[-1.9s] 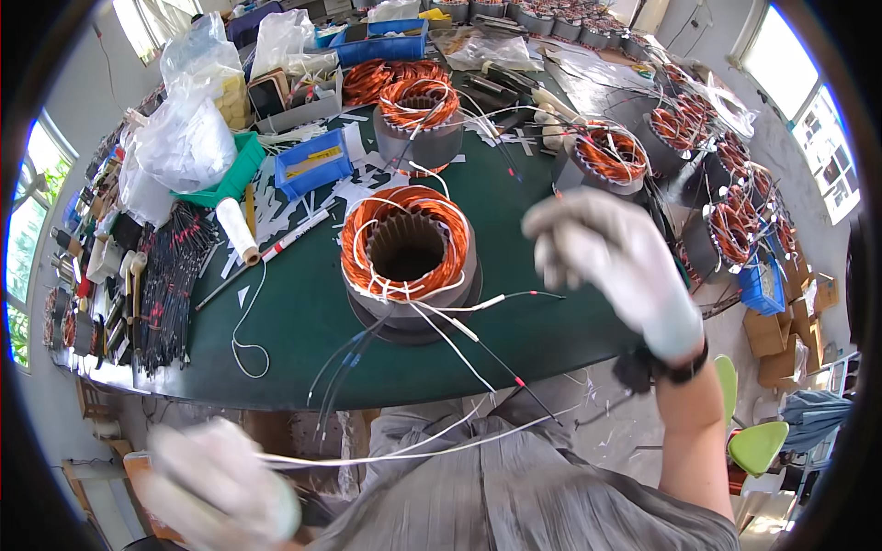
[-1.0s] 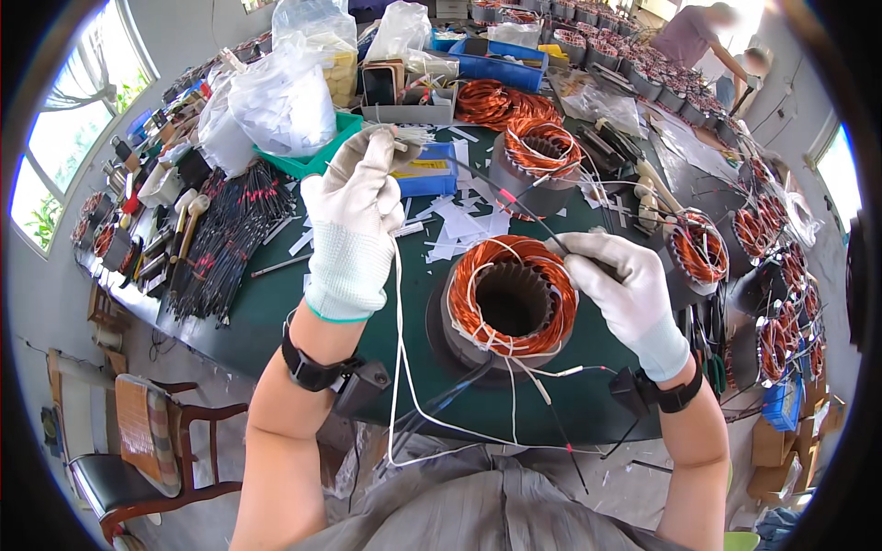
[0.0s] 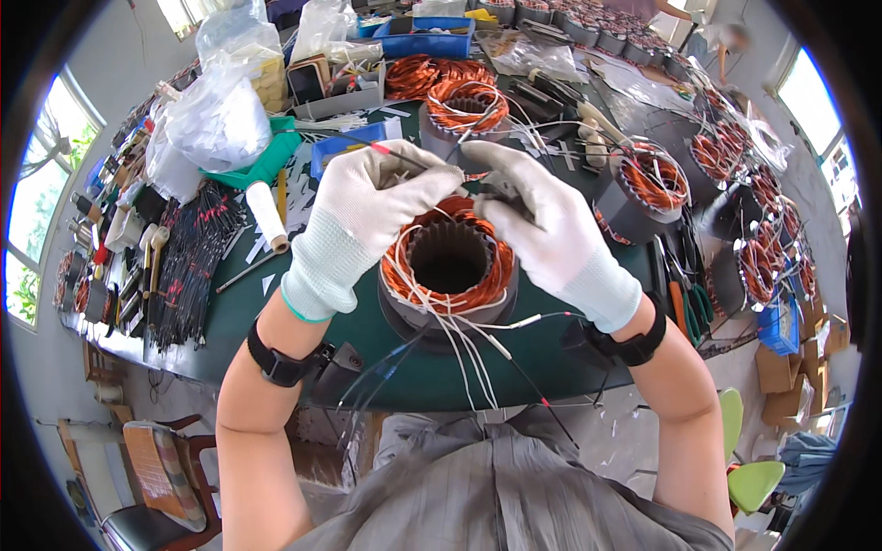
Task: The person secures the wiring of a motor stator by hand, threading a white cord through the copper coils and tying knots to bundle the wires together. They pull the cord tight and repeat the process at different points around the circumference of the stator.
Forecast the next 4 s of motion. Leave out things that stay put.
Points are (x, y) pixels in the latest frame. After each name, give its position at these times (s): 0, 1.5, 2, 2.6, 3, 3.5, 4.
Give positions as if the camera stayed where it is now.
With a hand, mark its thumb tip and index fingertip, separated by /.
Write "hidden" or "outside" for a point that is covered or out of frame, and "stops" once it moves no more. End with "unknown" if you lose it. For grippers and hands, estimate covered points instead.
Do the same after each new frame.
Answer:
white lacing cord: (462, 351) (427, 379) (466, 378) stops
red-marked lead wires with white sleeves: (504, 351) (504, 351) (506, 358) (454, 397) (439, 395) (488, 376) (480, 381)
left hand: (446, 173)/(449, 171) (261, 321)/(274, 262) (546, 514)/(560, 463) (492, 403)/(502, 412) (476, 405)/(480, 414) (433, 399)/(431, 387) (451, 390)/(458, 378)
right hand: (494, 203)/(475, 152) (604, 219)/(600, 187) (564, 509)/(555, 497) (606, 378)/(584, 359) (479, 384)/(471, 376) (497, 355)/(484, 349) (497, 357)/(483, 353)

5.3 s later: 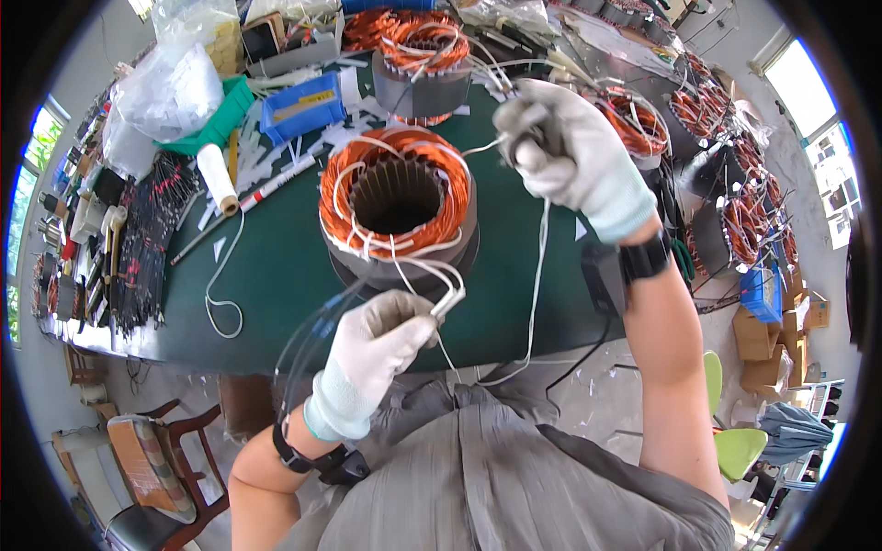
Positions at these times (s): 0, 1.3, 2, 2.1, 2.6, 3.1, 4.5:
white lacing cord: (535, 303) (443, 365) (438, 361) (438, 361) (445, 369) (418, 350) (431, 312)
metal lacing needle: hidden (504, 275) (497, 273) (497, 274) (500, 270) hidden (424, 264)
red-marked lead wires with white sleeves: (441, 309) (430, 285) (426, 285) (427, 286) (430, 283) (405, 271) (352, 230)
left hand: (429, 322)/(435, 321) (421, 304)/(426, 298) (418, 307)/(421, 300) (418, 307)/(422, 300) (419, 302)/(429, 298) (385, 298)/(386, 286) (390, 246)/(396, 213)
right hand: (536, 104)/(503, 123) (454, 276)/(442, 261) (454, 264)/(440, 257) (453, 264)/(440, 259) (457, 263)/(443, 261) (407, 260)/(401, 214) (443, 291)/(418, 300)

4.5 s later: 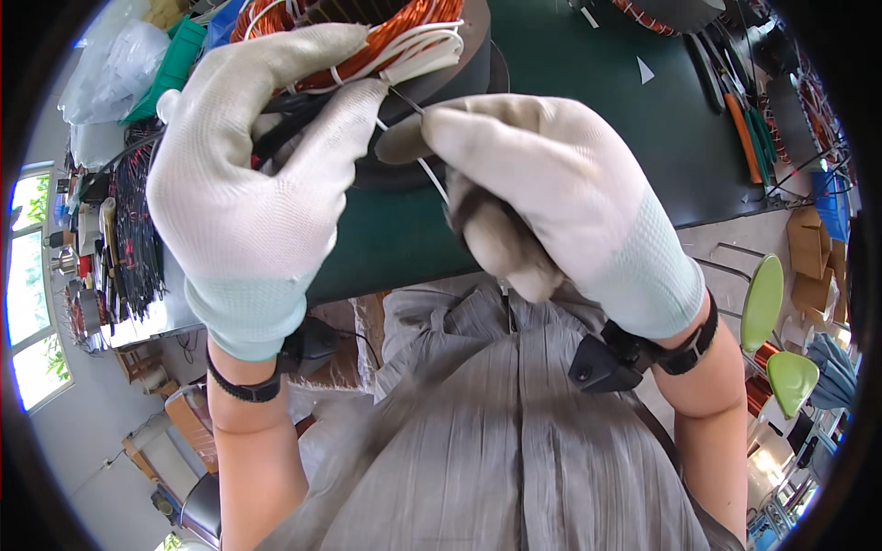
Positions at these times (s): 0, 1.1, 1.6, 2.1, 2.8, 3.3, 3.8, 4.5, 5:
motor stator with copper coils: (379, 34) (357, 25) (364, 28) (349, 36) (357, 22) (347, 29) (352, 23) (356, 28) (368, 24)
white lacing cord: (434, 182) (483, 172) (530, 187) (528, 157) (501, 195) (504, 164) (497, 162) (431, 181) (449, 225)
metal lacing needle: (407, 102) (489, 127) (627, 351) hidden hidden (459, 94) (459, 99) (482, 142) hidden
red-marked lead wires with white sleeves: (317, 103) (414, 77) (365, 77) (392, 83) (355, 77) (351, 90) (403, 81) (417, 82) (403, 68)
left hand: (348, 93)/(341, 37) (387, 103)/(370, 55) (378, 90)/(368, 4) (376, 100)/outside (359, 95)/outside (368, 104)/outside (379, 115)/(368, 35) (382, 99)/(366, 44) (387, 85)/(365, 40)
right hand: (447, 138)/(415, 169) (517, 134)/(506, 111) (692, 349)/(674, 350) (707, 336)/(702, 319) (702, 381)/(706, 363) (503, 133)/(488, 118) (498, 127)/(479, 114) (492, 176)/(474, 209) (533, 290)/(490, 293)

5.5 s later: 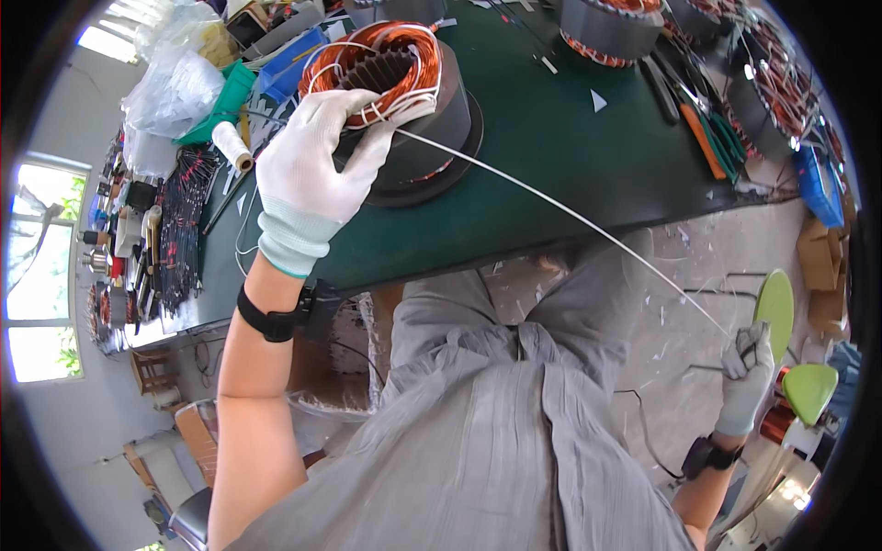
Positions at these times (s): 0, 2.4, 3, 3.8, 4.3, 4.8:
white lacing cord: (565, 209) (484, 186) (491, 134) (441, 213) (531, 213) (512, 167)
red-marked lead wires with white sleeves: (393, 116) (320, 152) (410, 123) (392, 122) (382, 119) (310, 155)
left hand: (378, 126)/(365, 97) (325, 68)/(322, 53) (380, 148)/(388, 102) (399, 125)/(376, 107) (388, 128)/(367, 101) (211, 300)/(269, 151)
right hand: (767, 322)/(759, 312) (713, 353)/(714, 341) (428, 145)/(404, 175) (474, 271)/(472, 306) (717, 299)/(693, 280) (627, 256)/(596, 262)

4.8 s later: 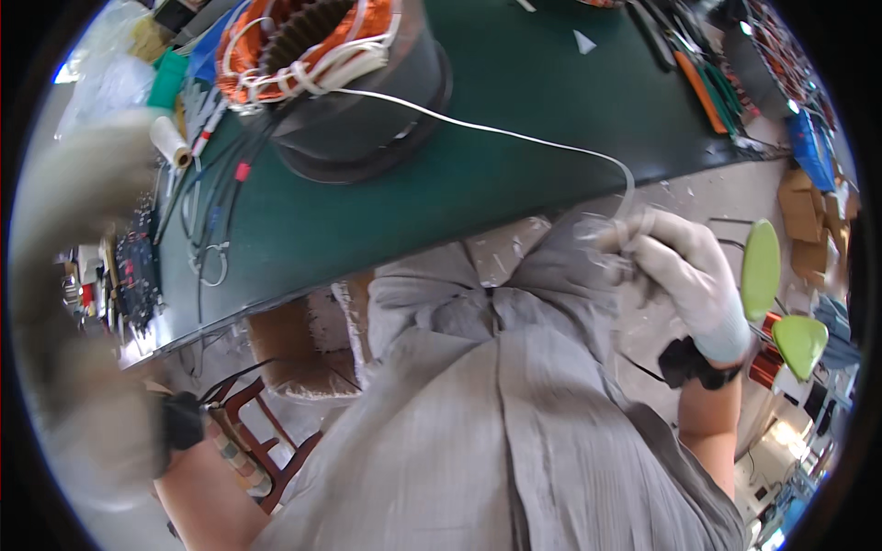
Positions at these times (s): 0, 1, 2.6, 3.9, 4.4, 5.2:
motor stator with copper coils: (328, 55) (328, 55) (328, 55) (354, 47) (348, 46) (324, 50)
white lacing cord: (503, 134) (561, 274) (388, 167) (522, 163) (458, 129) (409, 203)
left hand: (139, 459)/(124, 204) (325, 280)/(325, 275) (206, 27)/(249, 8) (355, 88)/(386, 73) (358, 96)/(394, 83) (451, 364)/(475, 335)
right hand: (639, 241)/(602, 245) (738, 362)/(732, 349) (380, 252)/(344, 244) (690, 280)/(689, 246) (734, 308)/(736, 280) (677, 250)/(665, 229)

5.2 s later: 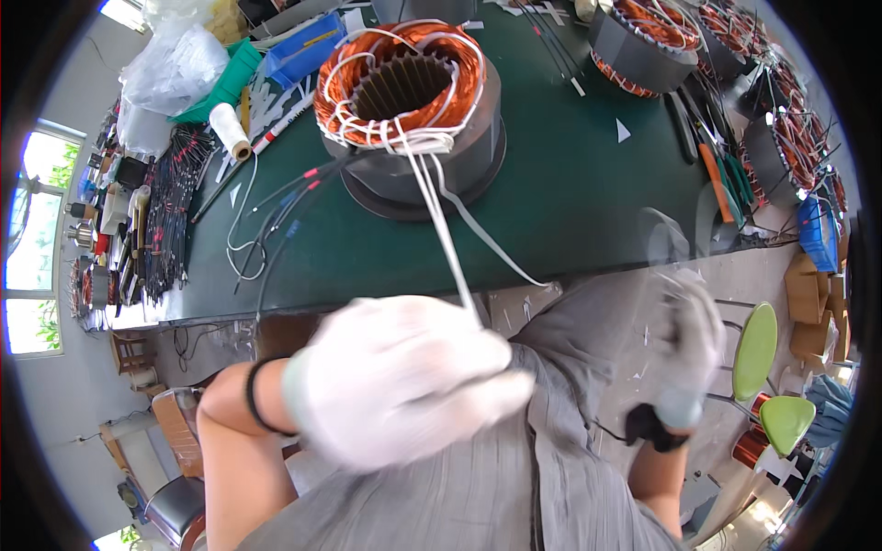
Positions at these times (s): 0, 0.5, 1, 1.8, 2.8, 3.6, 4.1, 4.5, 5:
motor stator with copper coils: (408, 105) (407, 94) (414, 101) (408, 107) (440, 119) (421, 107) stops
white lacing cord: (448, 248) (394, 236) (483, 274) (571, 216) (461, 210) (519, 258) (512, 286) (479, 274) (551, 232)
metal lacing needle: hidden hidden hidden hidden hidden hidden (722, 264) (501, 201) hidden
red-marked lead wires with white sleeves: (325, 171) (430, 150) (424, 128) (397, 137) (344, 170) (344, 170) (344, 170) (344, 170) hidden
left hand: (467, 388)/(492, 365) (415, 167)/(415, 122) (441, 139)/(409, 121) (411, 145)/(390, 121) (431, 98)/(435, 69) (283, 107)/(330, 89) (415, 302)/(442, 282) (405, 303)/(431, 281) (381, 148)/(399, 141)
right hand: (673, 318)/(665, 299) (463, 243)/(445, 264) (681, 324)/(677, 308) (731, 341)/(732, 322) (486, 187)/(435, 214) (639, 325)/(658, 289) (691, 291)/(656, 301) (542, 216)/(527, 207) (790, 388)/(795, 388)

